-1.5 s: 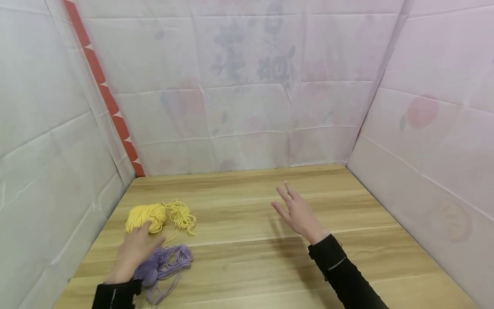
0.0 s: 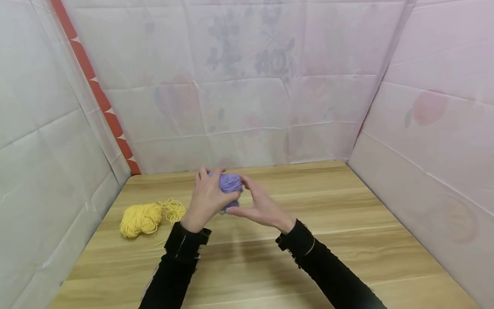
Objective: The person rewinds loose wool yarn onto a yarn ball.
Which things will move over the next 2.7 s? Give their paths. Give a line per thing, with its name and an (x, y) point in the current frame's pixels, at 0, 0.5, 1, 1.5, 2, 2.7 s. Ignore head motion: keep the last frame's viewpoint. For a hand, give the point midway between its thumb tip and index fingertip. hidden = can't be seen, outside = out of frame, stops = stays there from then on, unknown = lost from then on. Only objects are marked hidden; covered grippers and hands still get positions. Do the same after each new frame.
purple yarn ball: (225, 191) (245, 183) (249, 184) (242, 182) (233, 184) (234, 189)
left hand: (238, 182) (248, 171) (254, 173) (245, 172) (236, 173) (239, 179)
right hand: (240, 192) (254, 179) (257, 178) (264, 175) (271, 172) (275, 169)

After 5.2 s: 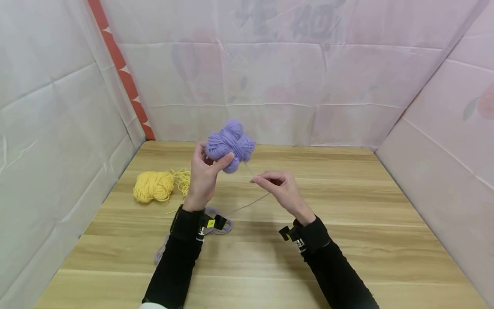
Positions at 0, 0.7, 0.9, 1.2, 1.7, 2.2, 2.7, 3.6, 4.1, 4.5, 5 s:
purple yarn ball: (231, 146) (250, 168) (253, 176) (259, 187) (259, 186) (252, 174) (236, 153) (251, 172) (265, 195) (256, 181) (227, 149)
left hand: (231, 151) (251, 171) (254, 178) (258, 186) (256, 184) (249, 171) (233, 154) (252, 174) (263, 194) (254, 181) (222, 152)
right hand: (262, 182) (288, 175) (291, 172) (292, 169) (278, 174) (273, 186) (261, 183) (299, 176) (287, 173) (277, 179) (268, 187)

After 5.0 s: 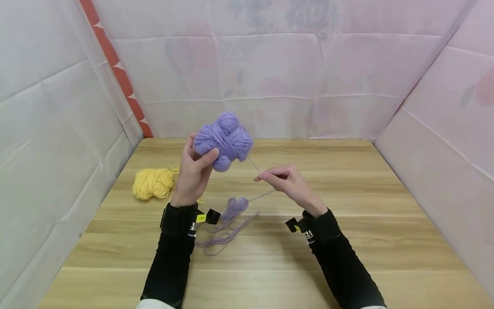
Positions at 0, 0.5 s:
purple yarn ball: (224, 142) (211, 137)
right hand: (267, 179) (275, 189)

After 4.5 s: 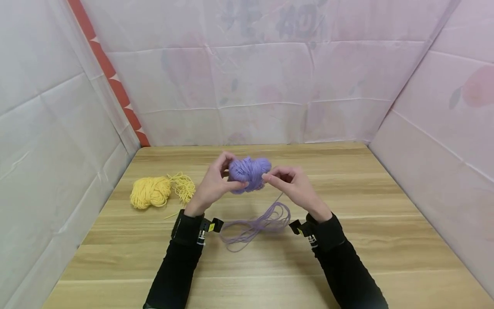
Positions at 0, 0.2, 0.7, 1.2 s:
purple yarn ball: (249, 174) (251, 180) (257, 192) hidden
left hand: (251, 175) (253, 180) (254, 190) unknown

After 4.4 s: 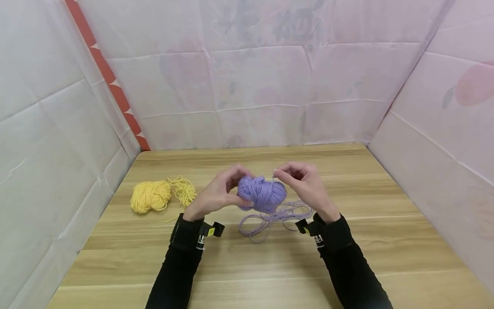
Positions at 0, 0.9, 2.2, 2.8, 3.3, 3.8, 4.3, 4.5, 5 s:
purple yarn ball: (261, 194) (254, 179) (251, 180) (261, 201) (254, 184) (246, 167) (236, 160) (239, 165) (253, 185)
left hand: (260, 193) (249, 178) (252, 182) (258, 199) (249, 184) (241, 168) (235, 163) (240, 168) (254, 188)

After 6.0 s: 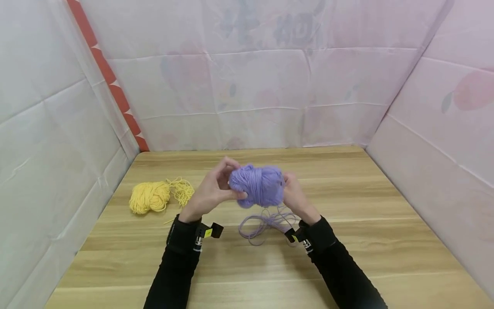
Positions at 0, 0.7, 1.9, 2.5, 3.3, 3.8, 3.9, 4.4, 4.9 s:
purple yarn ball: (257, 185) (236, 158) (262, 197) (263, 195) (249, 171) (244, 168) (241, 166) (237, 164) (235, 160)
left hand: (251, 186) (233, 163) (262, 198) (259, 194) (243, 171) (236, 169) (236, 166) (238, 163) (239, 163)
right hand: (277, 188) (268, 190) (292, 177) (275, 183) (274, 193) (267, 190) (267, 191) (260, 197) (253, 208)

